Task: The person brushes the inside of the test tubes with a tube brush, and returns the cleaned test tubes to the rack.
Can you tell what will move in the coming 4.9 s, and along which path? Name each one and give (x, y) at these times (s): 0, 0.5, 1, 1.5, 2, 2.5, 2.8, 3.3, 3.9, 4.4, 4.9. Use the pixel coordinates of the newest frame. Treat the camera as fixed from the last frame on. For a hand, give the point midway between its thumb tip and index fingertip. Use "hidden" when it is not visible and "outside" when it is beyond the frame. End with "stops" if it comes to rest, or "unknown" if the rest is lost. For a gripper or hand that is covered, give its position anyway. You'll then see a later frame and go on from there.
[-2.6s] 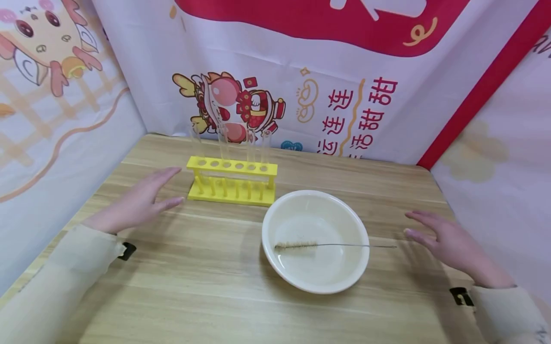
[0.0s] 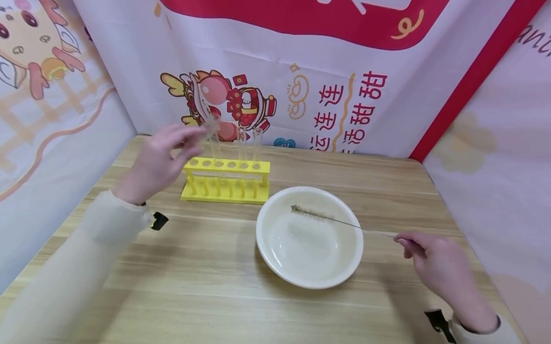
clear glass test tube: (188, 145) (211, 189) (225, 197) (232, 201) (236, 195) (238, 198) (243, 199) (247, 198) (249, 197) (252, 199) (257, 201)
wire-handled tube brush: (343, 223) (351, 218) (343, 224) (342, 226) (346, 224) (344, 225) (337, 226) (330, 224) (323, 221) (313, 219) (309, 218)
left hand: (201, 143) (230, 195) (237, 201) (242, 204) (247, 200) (250, 206) (254, 206) (260, 202) (260, 200) (263, 202) (269, 207)
right hand: (393, 242) (406, 241) (405, 242) (404, 244) (411, 244) (410, 243) (399, 246) (388, 246) (379, 243) (371, 245) (366, 241)

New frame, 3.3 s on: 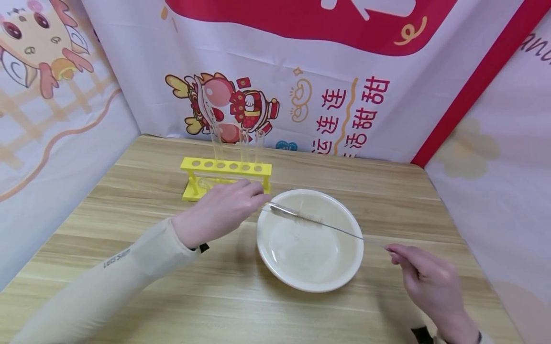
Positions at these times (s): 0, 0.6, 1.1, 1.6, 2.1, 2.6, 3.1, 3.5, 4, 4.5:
clear glass test tube: (247, 199) (249, 198) (253, 200) (257, 202) (262, 208) (269, 211) (274, 213) (275, 216) (269, 213) (271, 211)
wire-handled tube brush: (330, 226) (322, 224) (312, 221) (308, 221) (296, 220) (286, 218) (282, 216) (283, 219) (280, 217) (280, 215)
left hand: (260, 204) (261, 201) (263, 203) (269, 208) (273, 214) (281, 217) (287, 219) (287, 219) (280, 223) (279, 221)
right hand: (387, 250) (379, 246) (369, 248) (365, 244) (354, 240) (343, 239) (338, 236) (338, 232) (335, 233) (335, 235)

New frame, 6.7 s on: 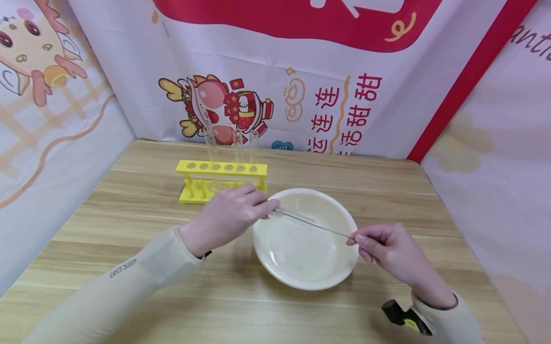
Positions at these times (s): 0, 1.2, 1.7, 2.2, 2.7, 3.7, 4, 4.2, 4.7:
clear glass test tube: (263, 204) (258, 205) (255, 204) (253, 204) (253, 205) (252, 205) (252, 206) stops
wire-handled tube brush: (294, 217) (305, 223) (308, 224) (311, 225) (315, 228) (317, 230) (317, 230) (316, 230) (315, 234)
right hand: (348, 240) (359, 246) (362, 247) (365, 247) (369, 249) (371, 251) stops

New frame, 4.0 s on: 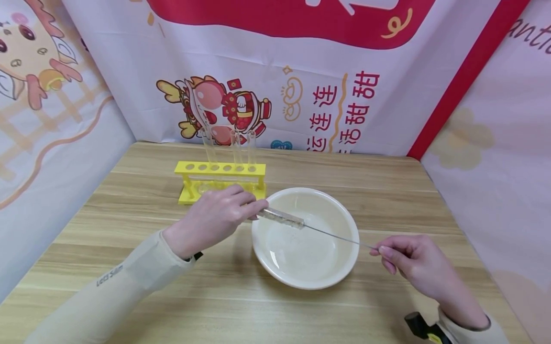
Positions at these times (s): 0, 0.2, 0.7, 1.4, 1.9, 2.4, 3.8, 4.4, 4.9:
clear glass test tube: (251, 206) (251, 207) (249, 210) (249, 211) (249, 208) (248, 206) (263, 213) stops
wire-handled tube brush: (317, 229) (316, 230) (314, 233) (314, 232) (314, 229) (311, 227) (271, 218) stops
left hand: (259, 213) (258, 215) (258, 217) (260, 216) (260, 215) (259, 212) (273, 221) (272, 222) (267, 222)
right hand: (371, 250) (370, 251) (368, 253) (369, 250) (368, 248) (367, 245) (322, 243) (320, 243) (324, 232)

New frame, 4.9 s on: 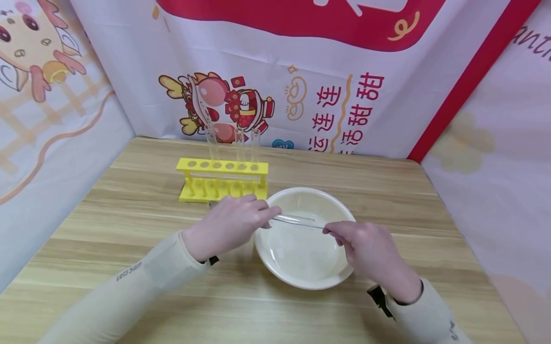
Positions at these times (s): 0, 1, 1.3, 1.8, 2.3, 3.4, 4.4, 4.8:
wire-handled tube brush: (271, 217) (279, 212) (283, 212) (291, 215) (297, 216) (307, 220) (318, 221) (319, 223)
right hand: (327, 232) (341, 222) (345, 221) (353, 224) (361, 226) (372, 227) (383, 230) (385, 231)

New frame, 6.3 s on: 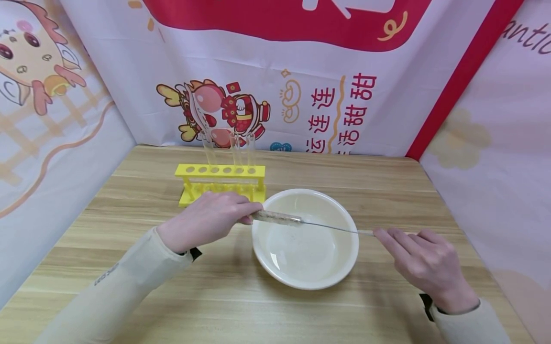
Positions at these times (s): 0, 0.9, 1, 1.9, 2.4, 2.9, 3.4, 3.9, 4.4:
clear glass test tube: (249, 213) (251, 212) (251, 211) (251, 208) (259, 212) (262, 213) (268, 216) (266, 214) (261, 215)
wire-handled tube brush: (318, 225) (318, 228) (317, 227) (314, 225) (300, 227) (289, 224) (275, 221) (272, 219) (268, 219)
left hand: (253, 219) (252, 219) (252, 217) (254, 211) (263, 215) (267, 216) (274, 216) (272, 213) (267, 217)
right hand: (387, 232) (385, 242) (384, 244) (377, 245) (361, 248) (347, 250) (327, 248) (324, 246) (317, 243)

